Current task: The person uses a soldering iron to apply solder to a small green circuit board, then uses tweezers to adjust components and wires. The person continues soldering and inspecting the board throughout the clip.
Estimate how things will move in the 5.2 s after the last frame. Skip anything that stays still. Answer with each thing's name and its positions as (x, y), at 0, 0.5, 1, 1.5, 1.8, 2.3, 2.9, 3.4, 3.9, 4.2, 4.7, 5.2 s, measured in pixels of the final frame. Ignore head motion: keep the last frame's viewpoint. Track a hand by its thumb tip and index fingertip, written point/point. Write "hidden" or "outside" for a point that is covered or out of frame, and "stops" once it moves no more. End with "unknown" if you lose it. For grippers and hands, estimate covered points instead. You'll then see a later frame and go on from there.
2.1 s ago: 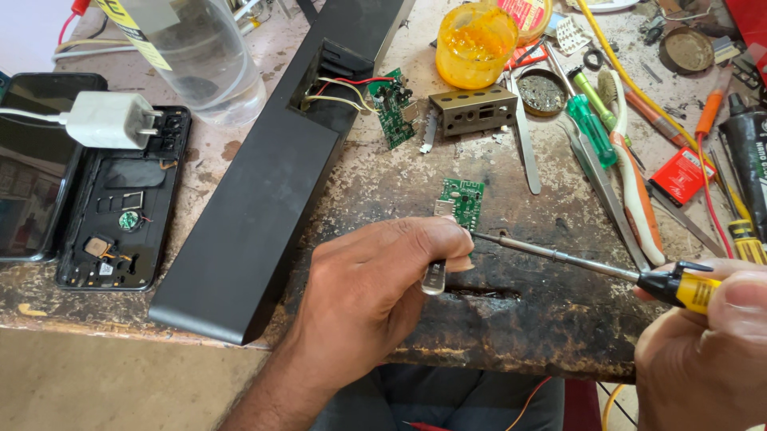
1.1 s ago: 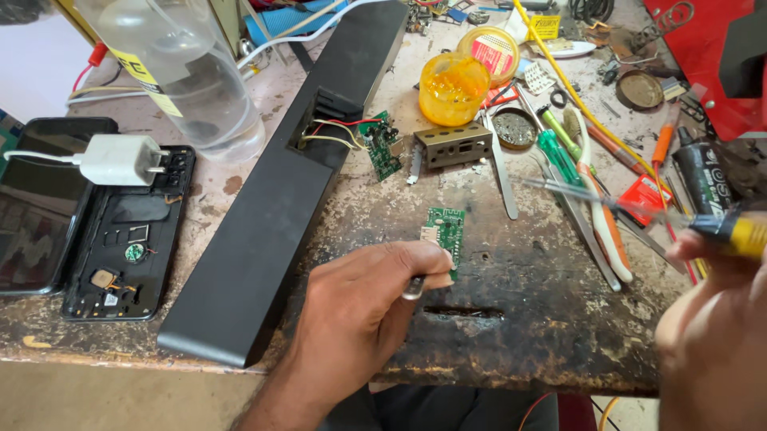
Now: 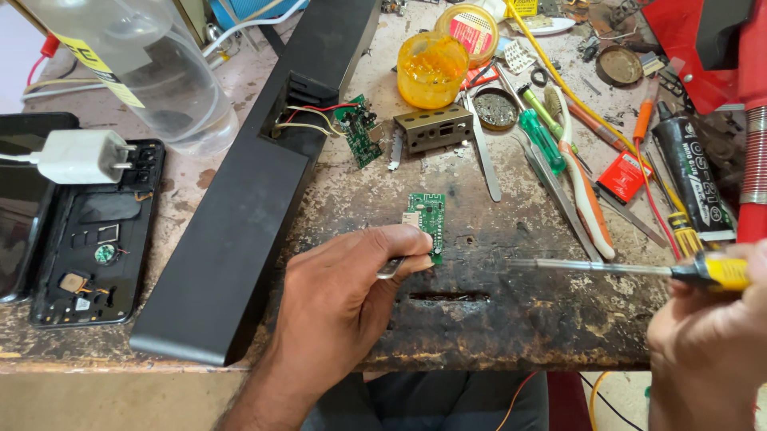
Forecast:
yellow soldering iron: (707, 271) (745, 303) (710, 283) (664, 234) (661, 233) (643, 89) (663, 106) (710, 222) (654, 239) (642, 242) (632, 243) (644, 236)
right hand: (752, 260)/(726, 270) (757, 291)/(725, 303) (752, 279)/(709, 295) (723, 231)/(683, 251) (730, 217)/(692, 228) (675, 82)/(670, 100) (734, 117)/(699, 120) (764, 239)/(722, 235) (727, 233)/(678, 248) (706, 238)/(661, 252) (699, 237)/(651, 251) (710, 234)/(660, 247)

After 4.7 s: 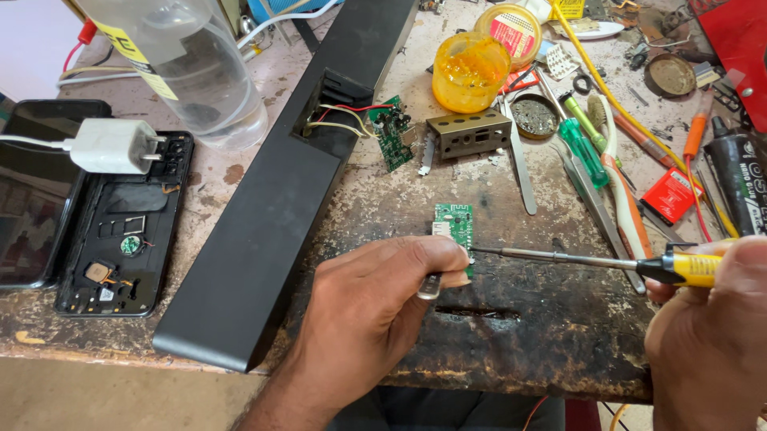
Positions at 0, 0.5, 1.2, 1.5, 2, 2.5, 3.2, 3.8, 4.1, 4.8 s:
left hand: (439, 278)/(450, 253) (439, 279)/(447, 254) (420, 282)/(447, 254) (417, 279)/(446, 252) (417, 280)/(445, 253) (419, 282)/(448, 254) stops
right hand: (752, 267)/(694, 278) (762, 265)/(702, 273) (752, 268)/(697, 276) (755, 270)/(699, 276) (751, 272)/(698, 278) (746, 276)/(697, 278) (744, 280)/(704, 279) (744, 278)/(702, 280) (740, 275)/(706, 277) (741, 284)/(704, 283)

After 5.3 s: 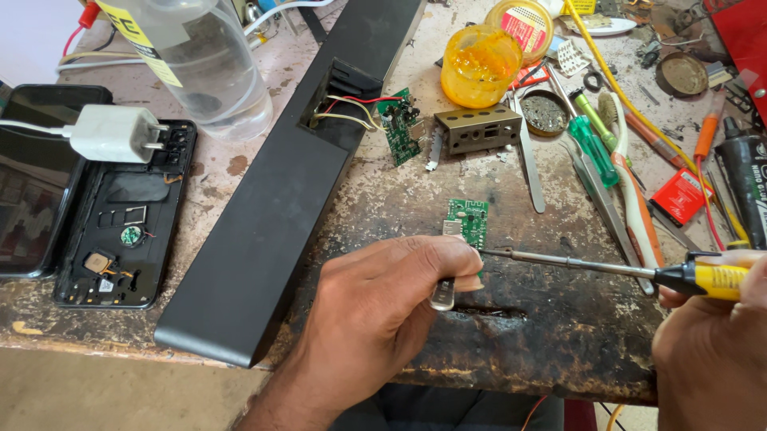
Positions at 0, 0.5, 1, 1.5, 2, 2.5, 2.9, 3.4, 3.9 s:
yellow soldering iron: (694, 279) (704, 281) (740, 272) outside outside outside stops
small green circuit board with USB port: (466, 232) (467, 233) (468, 238) (471, 258) stops
metal tweezers: (443, 291) (447, 289) (434, 284) (359, 264) (375, 252) (453, 301) (567, 235) (543, 240) (546, 245)
left hand: (429, 285)/(463, 258) (431, 284)/(465, 257) (450, 286)/(463, 262) (442, 271)/(436, 247) (449, 258)/(456, 227) (467, 305)/(510, 254) (496, 345)/(428, 177) (469, 317)/(430, 173) (468, 327)/(436, 178)
right hand: (759, 286)/(715, 284) (753, 288)/(719, 288) outside/(744, 290) outside outside (487, 389)/(520, 310) (634, 299)/(649, 289) (587, 307)/(603, 293) (558, 320)/(582, 291)

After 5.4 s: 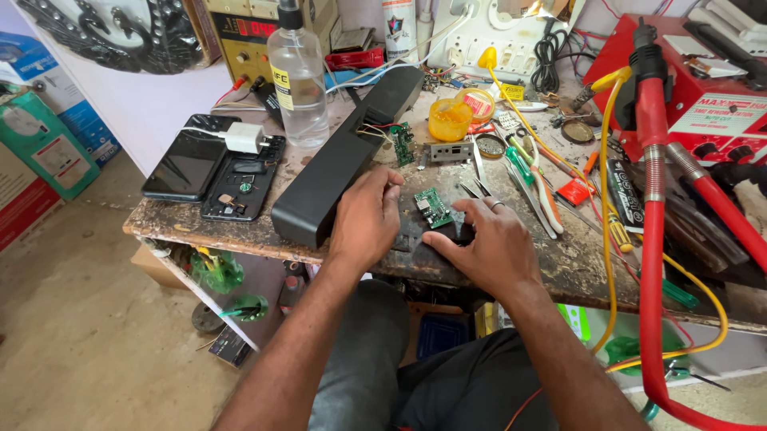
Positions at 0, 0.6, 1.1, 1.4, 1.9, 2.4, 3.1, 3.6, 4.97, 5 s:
small green circuit board with USB port: (434, 208) (434, 202) (425, 190) (409, 171) (398, 158) stops
left hand: (395, 189)/(395, 179) (402, 206)/(412, 181) (398, 200)/(399, 177) (389, 187)/(384, 167) (386, 181)/(394, 165) (382, 180)/(389, 176) (373, 172)/(374, 137) (372, 172)/(376, 144) (375, 175)/(378, 137) (376, 175)/(379, 137)
right hand: (426, 239)/(457, 208) (431, 226)/(457, 205) (429, 221)/(449, 191) (425, 201)/(437, 159) (414, 195)/(430, 152) (404, 197)/(426, 150) (402, 203)/(424, 161) (392, 204)/(430, 161) (402, 215)/(430, 174) (402, 215)/(430, 174)

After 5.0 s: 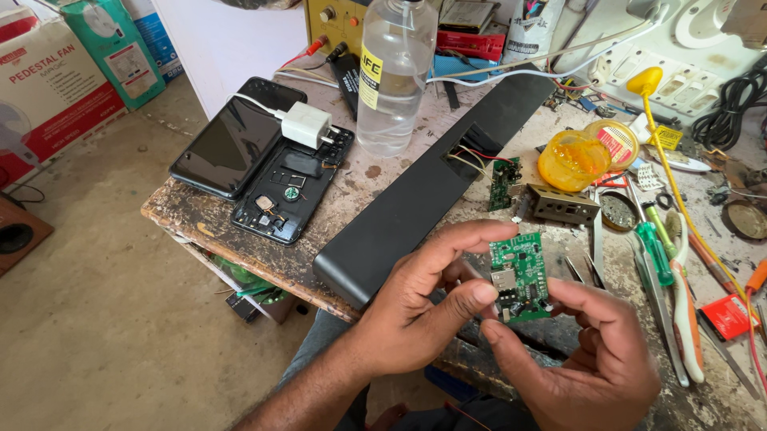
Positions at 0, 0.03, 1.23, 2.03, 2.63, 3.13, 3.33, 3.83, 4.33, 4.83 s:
yellow soldering iron: outside outside outside outside outside outside outside outside outside (676, 163)
small green circuit board with USB port: (519, 278) (519, 277) (520, 281) (535, 295) (533, 297) (537, 288) (540, 285) (527, 281) stops
dark green circuit board with attached wires: (505, 183) (505, 183) (505, 183) (505, 183) (495, 202) (493, 202) (499, 199) (511, 191) (505, 192) (501, 190)
left hand: (488, 288)/(502, 229) (488, 288)/(503, 230) (476, 273)/(507, 231) (508, 222)/(524, 188) (480, 210)/(509, 180) (490, 202)/(497, 175) (499, 172)/(495, 169) (504, 170)/(506, 164) (498, 164)/(497, 163) (497, 162)/(494, 163)
right hand: (496, 326)/(551, 288) (496, 326)/(552, 288) (542, 330)/(544, 261) (531, 331)/(578, 286) (527, 329)/(574, 292) (528, 321)/(568, 298) (530, 322)/(570, 293) (679, 233)/outside outside (685, 159)/(697, 167)

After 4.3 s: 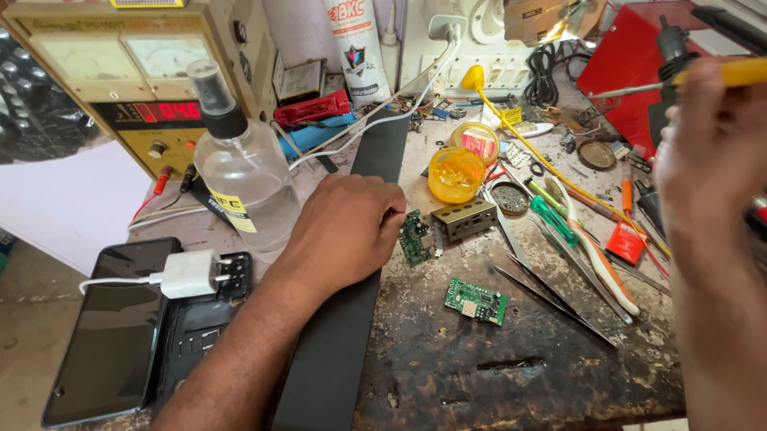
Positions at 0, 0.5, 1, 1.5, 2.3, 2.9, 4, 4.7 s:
yellow soldering iron: (688, 78) (530, 161) (546, 270) (514, 264) (515, 261) (525, 242) (521, 253) (520, 256)
left hand: (397, 219)/(396, 216) (395, 217)/(393, 218) (397, 223)/(395, 221) (394, 223)/(395, 221) (380, 225)/(390, 225) (383, 224)/(392, 225) (387, 221)/(394, 222) (392, 223)/(393, 222)
right hand: (682, 69)/(678, 85) (534, 149)/(545, 149) (563, 276)/(587, 259) (525, 278)/(551, 254) (525, 277)/(547, 255) (538, 249)/(558, 226) (540, 260)/(554, 236) (538, 265)/(552, 244)

